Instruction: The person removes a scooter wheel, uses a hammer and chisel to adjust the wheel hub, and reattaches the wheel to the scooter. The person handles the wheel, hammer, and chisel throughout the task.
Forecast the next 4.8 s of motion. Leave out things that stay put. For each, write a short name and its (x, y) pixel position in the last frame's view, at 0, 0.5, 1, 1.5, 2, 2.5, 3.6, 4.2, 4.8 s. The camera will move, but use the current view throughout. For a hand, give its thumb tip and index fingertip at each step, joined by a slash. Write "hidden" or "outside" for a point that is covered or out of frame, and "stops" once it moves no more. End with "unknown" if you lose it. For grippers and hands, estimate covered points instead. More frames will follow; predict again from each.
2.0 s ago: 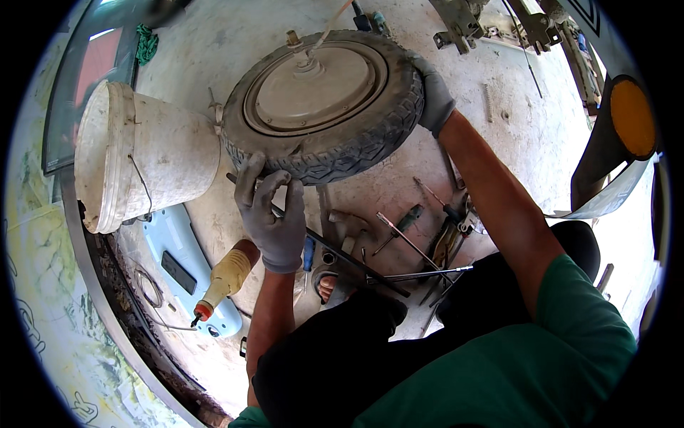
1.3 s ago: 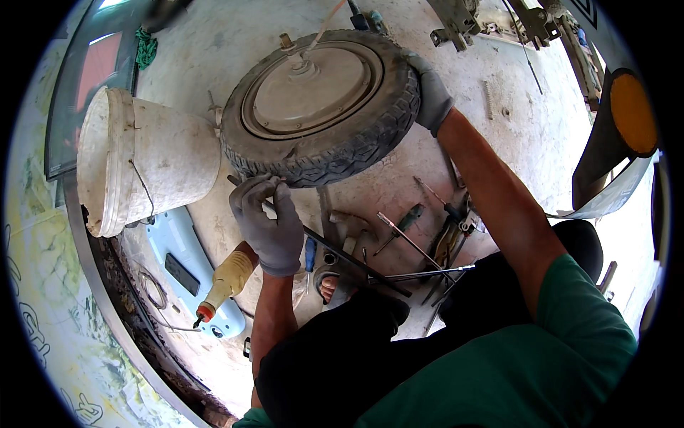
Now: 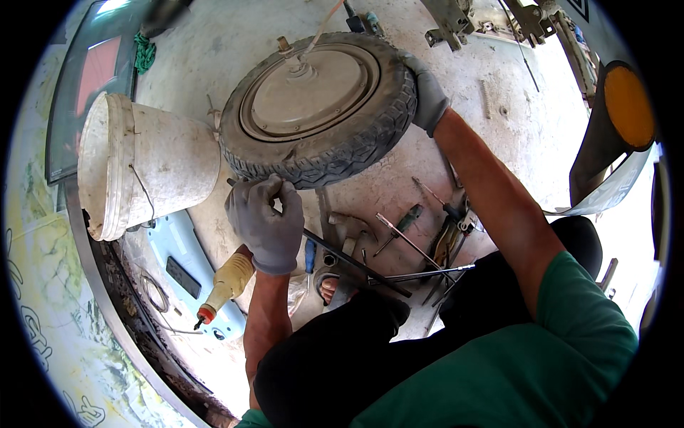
left hand: (283, 184)/(278, 185) (300, 196)/(294, 196) (291, 184)/(281, 189) (290, 193)/(276, 187) (282, 187)/(274, 190) (281, 188)/(272, 190) (245, 187)/(246, 182) (273, 193)/(255, 165) (257, 181)/(250, 161)

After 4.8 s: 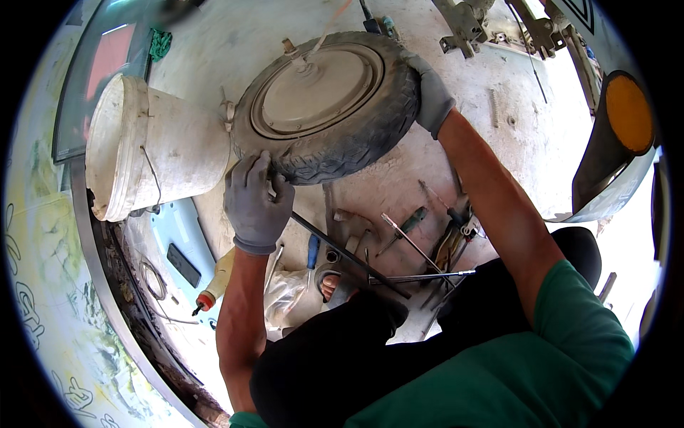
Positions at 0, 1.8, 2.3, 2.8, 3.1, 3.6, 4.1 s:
scooter wheel with black tire: (324, 105) (303, 59) (276, 47) stops
long black pry bar: (326, 240) (326, 240) (326, 237) (305, 267) (290, 242) (554, 98) hidden
left hand: (267, 172)/(262, 151) (232, 129)/(247, 119) (307, 211)/(299, 221) (296, 262)/(301, 249) (219, 218)/(241, 182) (341, 346)/(356, 326) (264, 399)/(276, 387)
right hand: (407, 57)/(392, 55) (407, 37)/(389, 36) (416, 180)/(401, 183) (426, 309)/(432, 265) (472, 404)/(464, 398) unknown

